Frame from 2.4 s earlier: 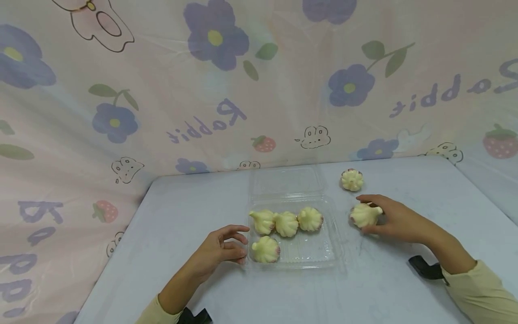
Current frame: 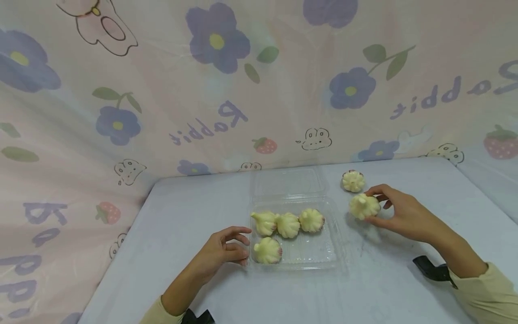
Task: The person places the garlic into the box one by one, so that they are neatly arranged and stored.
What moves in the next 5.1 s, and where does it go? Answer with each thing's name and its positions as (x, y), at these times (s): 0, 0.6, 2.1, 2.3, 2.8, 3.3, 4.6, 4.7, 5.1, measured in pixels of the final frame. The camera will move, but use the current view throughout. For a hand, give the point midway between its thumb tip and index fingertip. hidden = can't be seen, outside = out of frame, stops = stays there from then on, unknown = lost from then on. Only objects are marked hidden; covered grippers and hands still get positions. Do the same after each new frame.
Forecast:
garlic bulb: (364, 207) (368, 205) (363, 206) (359, 207) (351, 210) (343, 215) (298, 239) (297, 239) (297, 243)
right hand: (369, 210) (373, 208) (367, 209) (365, 210) (355, 213) (345, 218) (302, 242) (301, 243) (300, 247)

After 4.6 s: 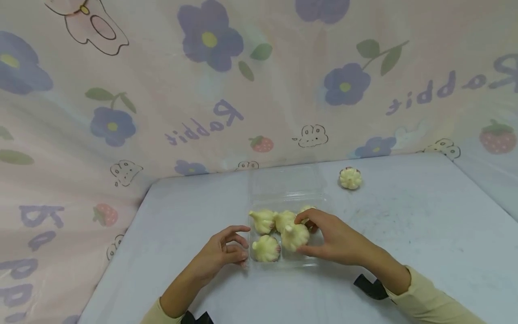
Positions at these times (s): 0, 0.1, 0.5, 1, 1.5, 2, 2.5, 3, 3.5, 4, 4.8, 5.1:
garlic bulb: (295, 237) (294, 237) (294, 241) (292, 247) stops
right hand: (299, 240) (298, 241) (297, 245) (298, 250) (299, 249) (299, 248) (306, 242) (317, 231) (322, 221) (339, 197) (355, 182) (355, 182)

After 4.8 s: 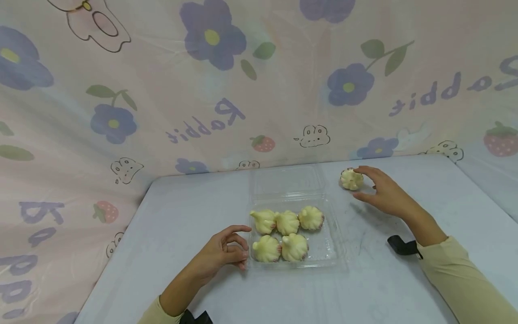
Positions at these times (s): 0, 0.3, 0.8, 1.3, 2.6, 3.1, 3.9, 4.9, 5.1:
garlic bulb: (350, 179) (350, 179) (348, 183) (347, 182) (342, 182) (356, 183) (357, 181) (348, 190) (347, 190)
right hand: (357, 183) (356, 183) (357, 184) (362, 185) (359, 179) (361, 175) (358, 179) (349, 191) (354, 193)

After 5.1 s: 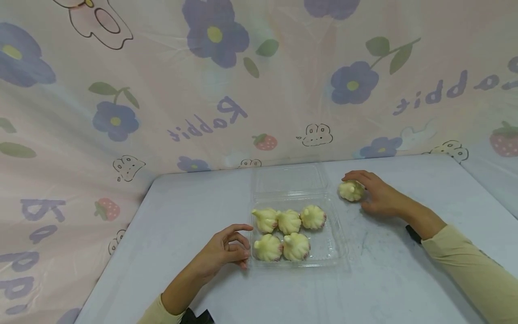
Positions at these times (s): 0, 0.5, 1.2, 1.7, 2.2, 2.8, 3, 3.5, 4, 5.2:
garlic bulb: (350, 190) (349, 192) (351, 195) (355, 194) (354, 197) (353, 198) (351, 197) (347, 204) stops
right hand: (357, 192) (352, 196) (354, 196) (358, 195) (357, 199) (359, 201) (357, 200) (354, 208) stops

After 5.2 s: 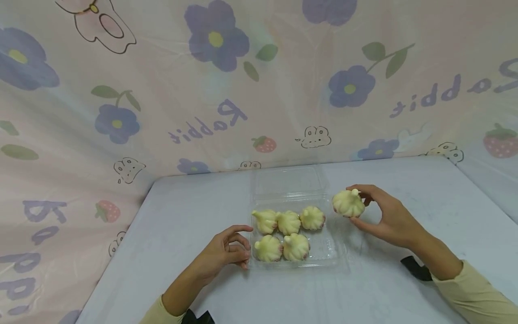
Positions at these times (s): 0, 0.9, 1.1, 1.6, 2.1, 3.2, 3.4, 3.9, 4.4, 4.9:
garlic bulb: (349, 203) (333, 219) (330, 224) (327, 231) (320, 240) (320, 246) (321, 245) (326, 246) (324, 238) (322, 243)
right hand: (354, 207) (339, 223) (335, 227) (331, 234) (332, 240) (319, 237) (319, 242) (323, 241) (327, 238) (327, 245)

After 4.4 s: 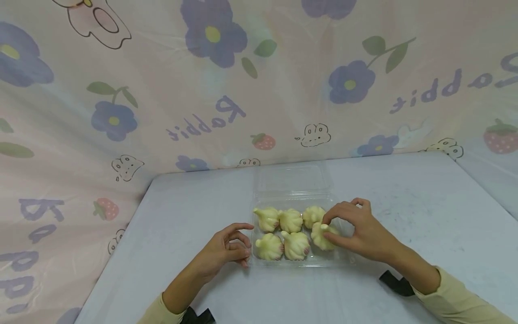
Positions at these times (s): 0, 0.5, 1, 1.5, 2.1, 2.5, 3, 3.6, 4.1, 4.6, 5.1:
garlic bulb: (296, 246) (296, 246) (296, 246) (296, 246) (296, 246) (296, 246) (296, 246) (297, 234) (296, 226) (297, 220) (298, 216)
garlic bulb: (324, 236) (322, 241) (323, 242) (323, 242) (323, 242) (323, 242) (323, 242) (323, 228) (322, 222) (322, 218) (323, 212)
clear plastic clamshell box: (296, 218) (296, 218) (296, 218) (296, 218) (296, 218) (295, 217) (294, 215) (293, 201) (294, 192) (297, 192) (297, 199)
left hand: (254, 241) (254, 240) (253, 239) (246, 213) (255, 181) (258, 179) (256, 174) (254, 168) (255, 161) (251, 154) (252, 184)
right hand: (326, 235) (327, 243) (329, 245) (341, 233) (348, 235) (345, 237) (345, 237) (340, 229) (336, 226) (336, 222) (344, 207)

